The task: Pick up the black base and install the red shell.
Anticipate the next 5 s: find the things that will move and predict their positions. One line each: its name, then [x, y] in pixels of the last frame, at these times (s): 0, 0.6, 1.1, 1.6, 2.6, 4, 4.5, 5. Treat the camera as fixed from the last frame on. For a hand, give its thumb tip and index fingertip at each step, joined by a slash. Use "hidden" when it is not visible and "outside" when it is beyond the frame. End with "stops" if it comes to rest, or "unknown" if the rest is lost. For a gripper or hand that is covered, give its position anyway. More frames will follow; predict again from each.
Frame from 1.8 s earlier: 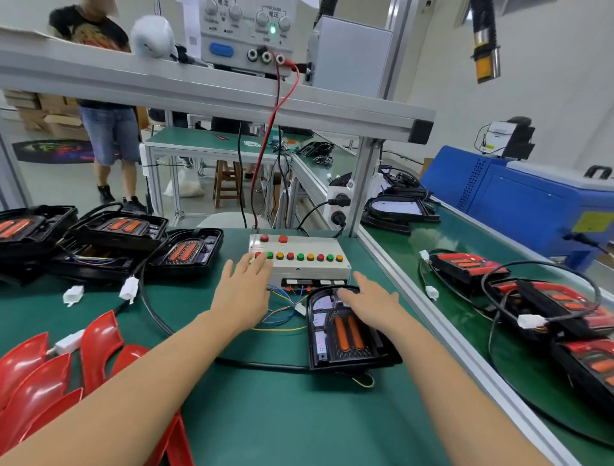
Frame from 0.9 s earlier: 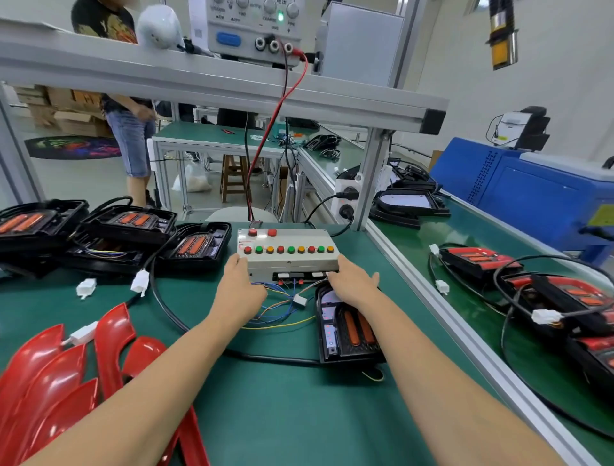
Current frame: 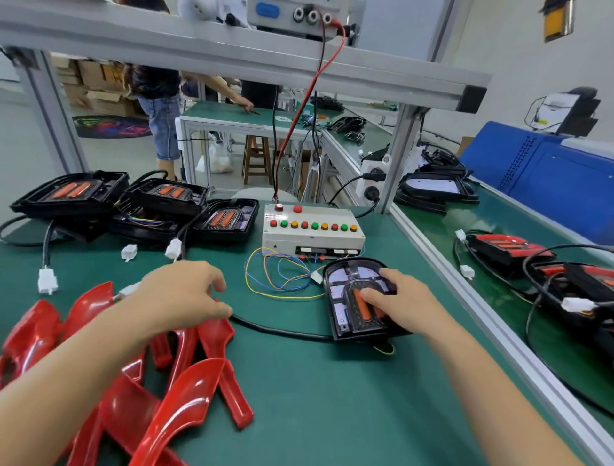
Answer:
black tail light base with cable: [363, 303] [374, 298] [374, 298] [374, 298] [377, 309] [360, 313] [343, 311] [334, 312]
curved red plastic shell: [221, 360] [225, 343] [284, 256] [388, 246] [390, 276] [367, 280] [348, 278] [339, 277]
left hand: [233, 302]/[228, 283] [209, 290]/[226, 286] [253, 223]/[269, 216] [318, 256]/[324, 243] [362, 247]/[351, 248] [340, 253]/[337, 259] [261, 266]/[277, 243] [89, 280]/[97, 272]
right hand: [361, 290]/[374, 273] [299, 324]/[303, 283] [282, 305]/[277, 274] [390, 273]/[383, 272] [388, 305]/[386, 273] [362, 284]/[356, 268] [354, 284]/[347, 277] [347, 280]/[351, 265]

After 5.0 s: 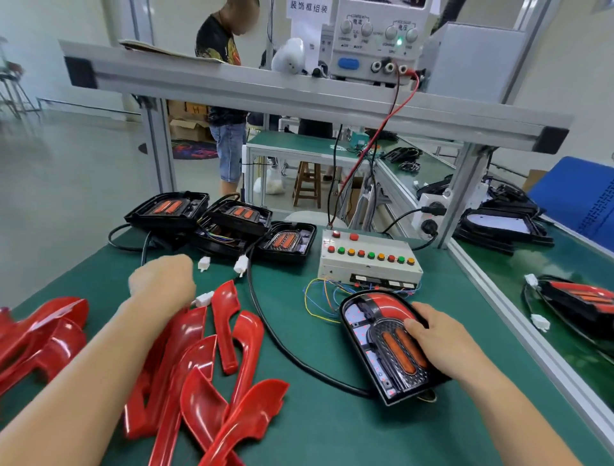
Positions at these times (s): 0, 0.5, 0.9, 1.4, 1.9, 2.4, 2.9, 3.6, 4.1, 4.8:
black tail light base with cable: [393, 346] [390, 346] [390, 346] [387, 345] [382, 345] [399, 344] [399, 344] [384, 348] [396, 340] [413, 326]
curved red plastic shell: [398, 310] [397, 310] [394, 310] [392, 310] [381, 305] [410, 322] [410, 322] [406, 312] [414, 309] [427, 309]
curved red plastic shell: [116, 368] [118, 366] [120, 365] [163, 295] [255, 276] [311, 274] [348, 264] [385, 311] [393, 311] [377, 316]
left hand: [176, 285]/[180, 278] [170, 285]/[180, 281] [138, 301]/[151, 298] [192, 247]/[198, 236] [258, 205]/[264, 196] [298, 241]/[299, 232] [331, 246]/[339, 238] [342, 313]/[335, 314] [356, 287]/[370, 291] [380, 286]/[380, 278]
right hand: [405, 314]/[408, 299] [402, 312]/[402, 299] [400, 311]/[399, 303] [399, 311]/[402, 296] [368, 295]/[369, 269] [316, 301]/[318, 266] [356, 300]/[350, 282] [400, 336]/[390, 310] [408, 345]/[401, 308] [380, 359]/[381, 323]

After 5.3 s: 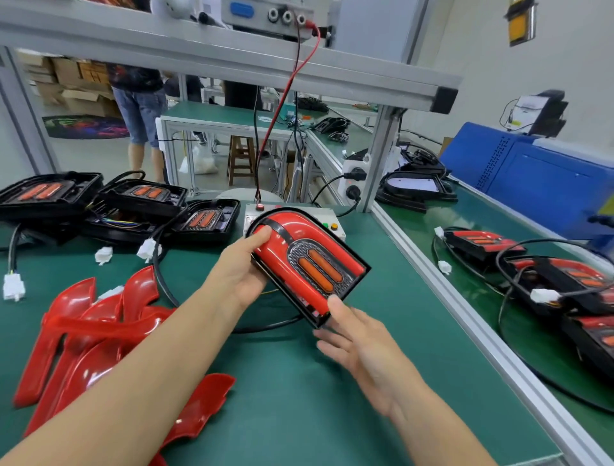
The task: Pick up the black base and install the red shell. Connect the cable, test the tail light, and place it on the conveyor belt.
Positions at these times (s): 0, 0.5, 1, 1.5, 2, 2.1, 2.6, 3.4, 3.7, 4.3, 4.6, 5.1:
black tail light base with cable: [309, 266] [318, 272] [322, 272] [325, 263] [328, 291] [326, 291] [345, 297] [365, 293] [371, 288] [377, 285] [388, 276] [416, 264]
curved red plastic shell: [326, 241] [336, 249] [341, 251] [347, 246] [359, 275] [358, 273] [379, 283] [399, 278] [404, 276] [408, 277] [421, 267] [443, 258]
curved red plastic shell: [285, 267] [290, 273] [291, 272] [293, 261] [299, 274] [297, 280] [315, 278] [335, 273] [343, 268] [353, 266] [365, 257] [395, 248]
left hand: [276, 232]/[279, 232] [288, 234]/[293, 236] [291, 234]/[295, 232] [306, 252]/[309, 236] [313, 262]/[316, 220] [318, 256]/[314, 221] [181, 249]/[164, 235] [199, 227]/[201, 216] [204, 218]/[201, 220] [206, 210]/[217, 211] [208, 211]/[219, 184] [270, 232]/[289, 221]
right hand: [324, 299]/[318, 312] [307, 315]/[303, 303] [305, 316]/[303, 304] [398, 279]/[359, 288] [349, 282]/[308, 280] [343, 294]/[307, 284] [373, 299]/[336, 284] [395, 279]/[359, 277] [401, 270]/[363, 269] [402, 264]/[359, 266] [418, 256]/[375, 258] [441, 244]/[414, 249]

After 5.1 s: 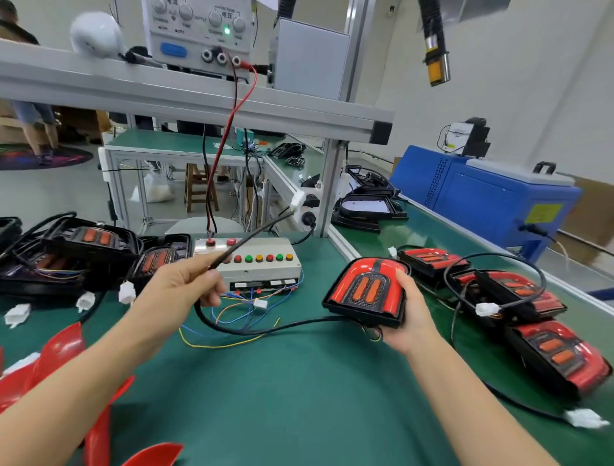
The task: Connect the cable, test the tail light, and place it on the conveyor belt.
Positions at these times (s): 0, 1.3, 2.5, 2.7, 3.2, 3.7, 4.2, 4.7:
black tail light base with cable: [369, 290] [358, 301] [358, 301] [358, 301] [358, 301] [358, 301] [358, 301] [357, 294]
curved red plastic shell: [394, 282] [380, 293] [380, 293] [380, 293] [380, 293] [380, 293] [380, 293] [379, 283]
curved red plastic shell: [347, 278] [335, 291] stops
white test connector with colored wires: [260, 304] [260, 304] [262, 290] [264, 293] [270, 297] [274, 302] [272, 311] [274, 308]
left hand: [216, 274]/[235, 261] [280, 339]/[290, 329] [252, 292]/[258, 287] [255, 289]/[270, 287] [267, 299]/[280, 290] [268, 307]/[278, 292] [215, 273]/[232, 253] [186, 287]/[201, 251]
right hand: [391, 269]/[367, 275] [340, 266]/[331, 263] [290, 302]/[283, 308] [284, 306]/[277, 312] [289, 303]/[279, 315] [286, 306]/[278, 316] [282, 314]/[280, 328] [326, 291]/[336, 267]

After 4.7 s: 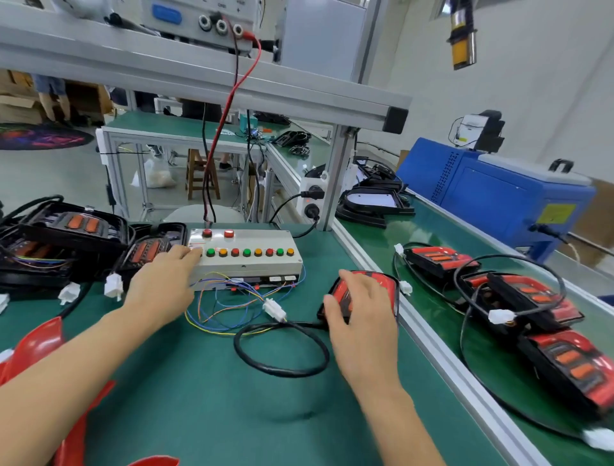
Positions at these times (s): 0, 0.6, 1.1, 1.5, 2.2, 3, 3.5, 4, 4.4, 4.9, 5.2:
black tail light base with cable: [363, 296] [355, 298] [344, 295] stops
curved red plastic shell: [387, 285] [381, 289] [370, 283] stops
curved red plastic shell: [341, 290] [336, 284] [324, 280] stops
left hand: [178, 281]/[196, 243] [194, 278]/[196, 250] [201, 270]/[198, 247] [193, 279]/[195, 251] [241, 268]/[245, 234] [301, 274]/[278, 242] [292, 284]/[278, 245] [287, 285]/[279, 245] [288, 285]/[277, 242] [279, 284]/[278, 243] [287, 279]/[279, 246]
right hand: [330, 293]/[341, 267] [376, 301]/[364, 298] [371, 294]/[354, 292] [370, 294]/[352, 293] [370, 295]/[350, 295] [370, 295]/[350, 296] [369, 298]/[350, 295] [370, 297]/[351, 294] [369, 296]/[351, 295] [374, 295]/[351, 295] [375, 296]/[352, 294]

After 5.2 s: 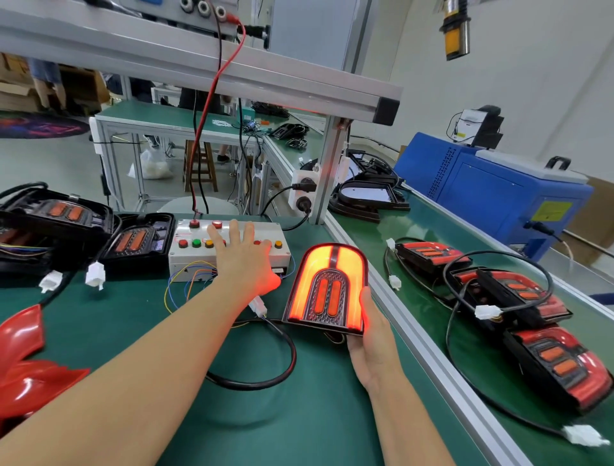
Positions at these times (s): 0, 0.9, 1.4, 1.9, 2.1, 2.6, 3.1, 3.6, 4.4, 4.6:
curved red plastic shell: [307, 273] [308, 281] [306, 283] [303, 285] [300, 286] [302, 279] stops
white test connector with colored wires: [256, 304] [256, 304] [256, 304] [252, 302] [255, 305] [247, 285] [251, 280] [250, 287] [236, 296] [240, 298]
left hand: [275, 271]/[268, 238] [275, 273]/[269, 235] [250, 251]/[249, 215] [244, 286]/[267, 275] [241, 294]/[270, 284] [248, 283]/[256, 275] [243, 284]/[262, 264] [240, 283]/[259, 273] [250, 294]/[261, 287] [277, 392]/[268, 363]
right hand: [360, 289]/[338, 287] [354, 289]/[334, 292] [353, 288]/[335, 290] [349, 291]/[355, 283] [348, 290]/[345, 284] [262, 297]/[261, 295] [253, 291]/[256, 281] [251, 290]/[255, 290] [281, 278]/[287, 286] [285, 276]/[292, 269]

